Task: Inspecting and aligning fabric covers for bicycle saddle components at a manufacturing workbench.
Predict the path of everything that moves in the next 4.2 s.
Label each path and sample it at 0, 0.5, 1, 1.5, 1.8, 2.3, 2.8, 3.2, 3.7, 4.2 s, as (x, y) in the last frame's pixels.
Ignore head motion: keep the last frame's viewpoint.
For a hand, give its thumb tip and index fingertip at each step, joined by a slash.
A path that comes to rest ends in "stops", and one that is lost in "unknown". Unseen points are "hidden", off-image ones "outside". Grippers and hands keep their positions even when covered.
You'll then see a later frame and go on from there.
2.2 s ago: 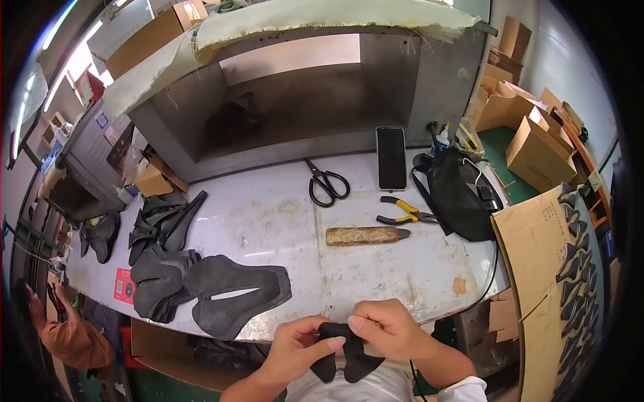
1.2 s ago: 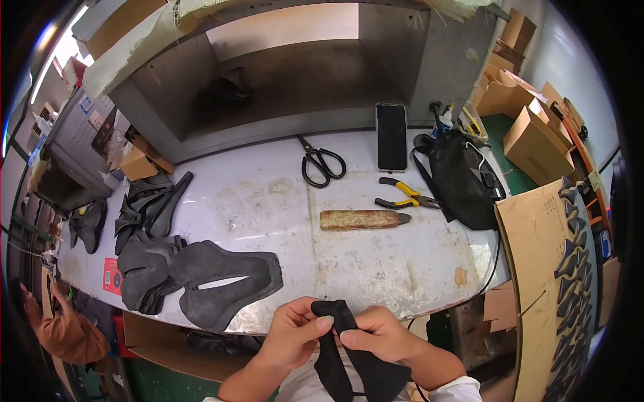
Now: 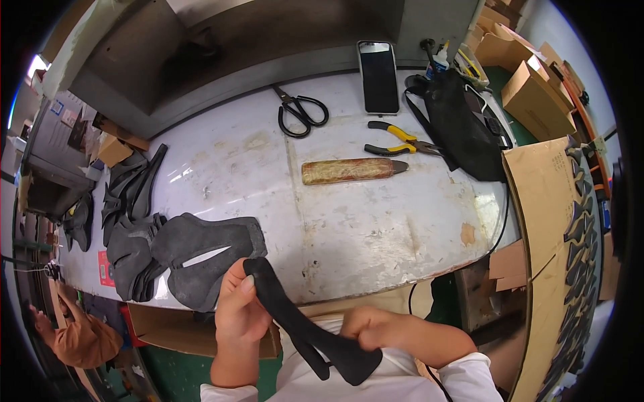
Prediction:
black fabric-covered saddle: (307, 330) (318, 319) (325, 331) (332, 331) (305, 317) (303, 305) (312, 287) (267, 294) (263, 313) (276, 327)
left hand: (244, 280)/(255, 268) (303, 311)/(306, 306) (314, 287)/(314, 301) (330, 311)/(329, 329) (308, 304)/(308, 314) (282, 280)/(277, 279) (350, 335)/(356, 325) (326, 322)/(316, 295) (301, 326)/(306, 307) (315, 340)/(323, 322)
right hand: (352, 340)/(357, 356) (325, 320)/(324, 303) (347, 302)/(336, 292) (350, 297)/(347, 281) (341, 323)/(340, 291) (333, 319)/(311, 287) (341, 295)/(321, 268) (349, 272)/(378, 229) (322, 313)/(330, 298) (334, 296)/(344, 322)

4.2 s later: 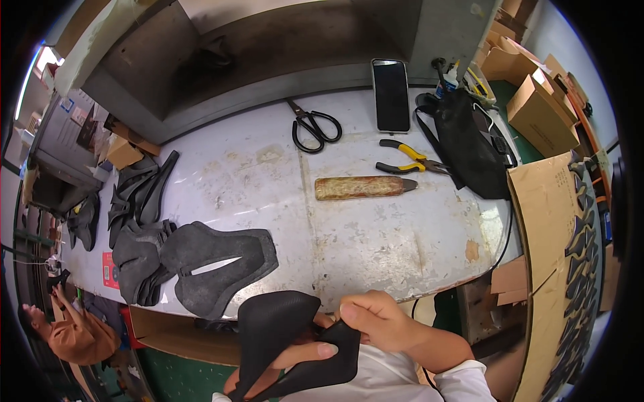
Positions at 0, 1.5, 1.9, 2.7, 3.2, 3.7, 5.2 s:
black fabric-covered saddle: (287, 337) (323, 316) (345, 321) (371, 305) (363, 310) (341, 346) (351, 322)
left hand: (323, 349)/(330, 333) (306, 288)/(317, 287) (286, 301)/(296, 295) (345, 317)/(332, 313) (326, 280)/(333, 302) (328, 302)/(337, 315) (326, 296)/(331, 311)
right hand: (345, 308)/(353, 332) (366, 282)/(362, 316) (399, 297)/(396, 314) (347, 328)/(357, 284) (353, 326)/(358, 292) (348, 333)/(344, 280) (362, 311)/(366, 251)

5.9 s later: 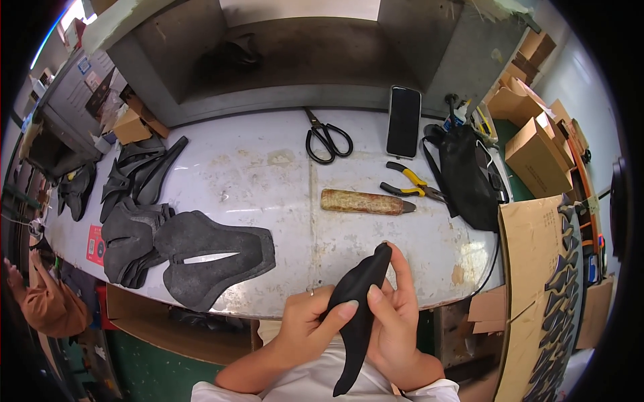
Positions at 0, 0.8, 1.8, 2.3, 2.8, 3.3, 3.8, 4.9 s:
black fabric-covered saddle: (356, 307) (381, 293) hidden hidden hidden hidden hidden hidden
glossy black split saddle shell: hidden hidden hidden (559, 276) (565, 267) (460, 215) (266, 251) (316, 282)
left hand: (361, 311)/(351, 308) (325, 296)/(343, 314) (323, 277)/(340, 299) (324, 283)/(319, 294) (322, 284)/(319, 292) (302, 271)/(311, 259) (276, 267)/(286, 278) (246, 272)/(243, 264)
right hand: (376, 287)/(388, 247) (470, 258)/(431, 267) (343, 345)/(341, 329) (548, 296)/(543, 292) (563, 279)/(553, 279) (480, 301)/(473, 315) (478, 289)/(442, 276) (362, 287)/(365, 274)

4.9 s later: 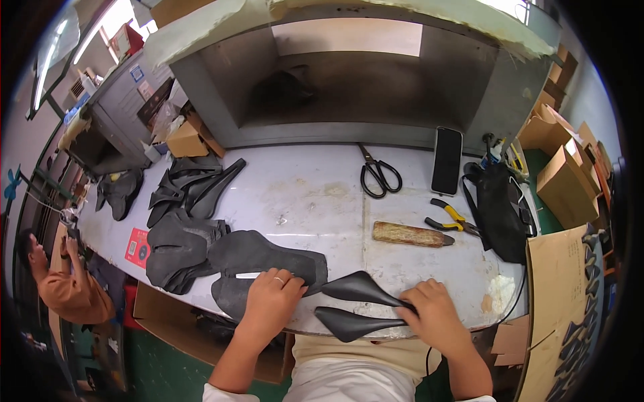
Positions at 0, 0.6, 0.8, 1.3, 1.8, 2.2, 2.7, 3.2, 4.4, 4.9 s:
glossy black split saddle shell: (362, 305) (382, 296) (382, 296) (382, 296) (382, 296) (382, 296) hidden hidden (410, 315) (423, 342)
dark fabric saddle cover with slit: (262, 265) (259, 266) (252, 262) (193, 346) (379, 372) (421, 347) (387, 309) (385, 307) (372, 344) (387, 362)
left hand: (299, 291)/(298, 283) (297, 282)/(296, 281) (253, 268)/(251, 265) (184, 341)/(185, 337) (358, 393)/(361, 382) (369, 368)/(367, 348) (361, 328)/(363, 281) (361, 330)/(365, 280) (392, 389)/(397, 380) (341, 327)/(340, 323)
right hand: (403, 310)/(408, 299) (322, 327)/(321, 302) (317, 324)/(318, 298) (323, 318)/(317, 303) (401, 393)/(405, 380) (478, 387)/(477, 377) (438, 323)/(443, 329) (435, 323)/(442, 328) (419, 336)/(427, 309) (446, 352)/(458, 335)

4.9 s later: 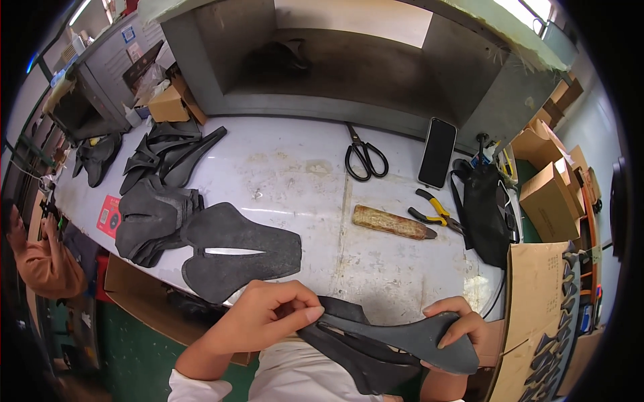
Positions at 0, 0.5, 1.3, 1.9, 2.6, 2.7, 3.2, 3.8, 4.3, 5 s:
glossy black split saddle shell: (402, 340) (439, 364) (467, 353) (451, 341) (434, 332) (434, 333) (430, 330) (398, 329) stops
dark fabric saddle cover with slit: (364, 360) (399, 382) (438, 381) (436, 364) (427, 358) (427, 359) (428, 352) (405, 338) (405, 334) (409, 338)
left hand: (315, 316)/(314, 311) (351, 339)/(357, 338) (364, 351)/(369, 346) (358, 362)/(364, 355) (348, 360)/(370, 341) (346, 359)/(368, 342) (348, 366)/(368, 349) (369, 326)/(362, 279) (375, 315)/(366, 277) (378, 329)/(368, 282)
right hand: (427, 353)/(441, 337) (400, 369)/(399, 354) (380, 360)/(389, 349) (373, 367)/(384, 358) (407, 337)/(405, 331) (402, 340)/(399, 333) (374, 351)/(372, 341) (390, 340)/(364, 357) (383, 348)/(360, 366) (384, 340)/(363, 360)

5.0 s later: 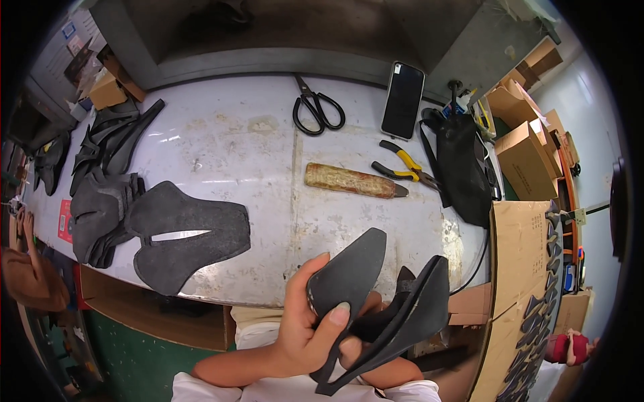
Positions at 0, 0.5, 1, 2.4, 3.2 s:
glossy black split saddle shell: (372, 304) (346, 336) (334, 341) (347, 323) (328, 290)
dark fabric saddle cover with slit: (382, 322) (349, 363) (333, 371) (346, 336) (327, 301)
left hand: (344, 314)/(324, 259) (329, 337)/(344, 289) (320, 351)/(336, 290) (323, 336)/(314, 273) (340, 341)/(302, 269)
right hand: (354, 324)/(333, 346) (361, 332)/(375, 323) (349, 354)/(361, 347) (391, 326)/(387, 296) (351, 330)/(350, 324)

